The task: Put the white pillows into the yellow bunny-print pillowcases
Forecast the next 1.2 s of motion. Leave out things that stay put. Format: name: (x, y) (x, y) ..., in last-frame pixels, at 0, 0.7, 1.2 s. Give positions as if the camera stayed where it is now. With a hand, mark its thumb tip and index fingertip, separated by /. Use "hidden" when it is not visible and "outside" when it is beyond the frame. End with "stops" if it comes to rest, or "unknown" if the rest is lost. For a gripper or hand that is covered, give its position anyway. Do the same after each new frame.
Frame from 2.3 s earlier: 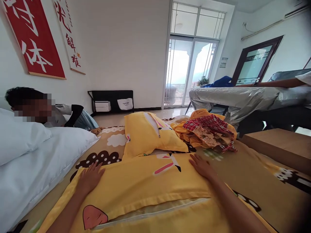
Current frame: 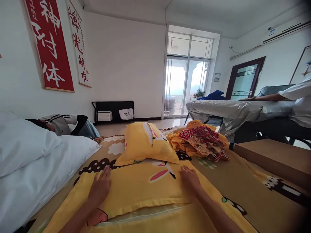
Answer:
yellow bunny-print pillowcase: (143, 206) (140, 202) (140, 198)
left hand: (111, 181)/(113, 171) (120, 181)/(121, 172) (84, 191)/(89, 184)
right hand: (180, 174)/(177, 171) (170, 175)/(165, 168) (186, 170)/(187, 164)

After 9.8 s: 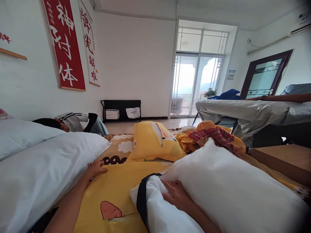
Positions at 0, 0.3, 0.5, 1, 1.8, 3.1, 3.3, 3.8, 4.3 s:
yellow bunny-print pillowcase: (119, 204) (118, 204) (119, 202) (117, 224) hidden hidden hidden hidden hidden
white pillow with navy trim: (219, 191) (218, 191) (218, 190) (220, 196) (252, 221) outside outside (226, 228) (221, 215)
left hand: (105, 170)/(103, 169) (101, 167)/(102, 164) (101, 169)/(103, 163) (98, 181)/(97, 172) outside (143, 229)/(162, 205) (148, 192)/(152, 172) (151, 188)/(154, 189) outside/(157, 211)
right hand: (163, 193)/(157, 182) (162, 193)/(157, 182) (162, 194)/(156, 182) (162, 191)/(159, 182) (223, 125)/(224, 138) outside/(160, 187) outside/(168, 187) outside (162, 209)/(163, 208)

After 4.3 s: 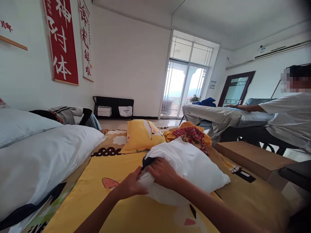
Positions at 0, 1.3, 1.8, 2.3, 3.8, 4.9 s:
yellow bunny-print pillowcase: (138, 210) (135, 191) (121, 183) (111, 179) (120, 182) (116, 173)
white pillow with navy trim: (182, 170) (204, 160) (188, 160) hidden (184, 172) hidden
left hand: (147, 183)/(147, 173) (136, 192)/(138, 188) (129, 189)/(131, 195) (129, 196)/(134, 194) (137, 165)/(139, 164) (129, 183)/(122, 189)
right hand: (151, 171)/(151, 172) (168, 132)/(168, 129) (147, 158)/(145, 157) unknown

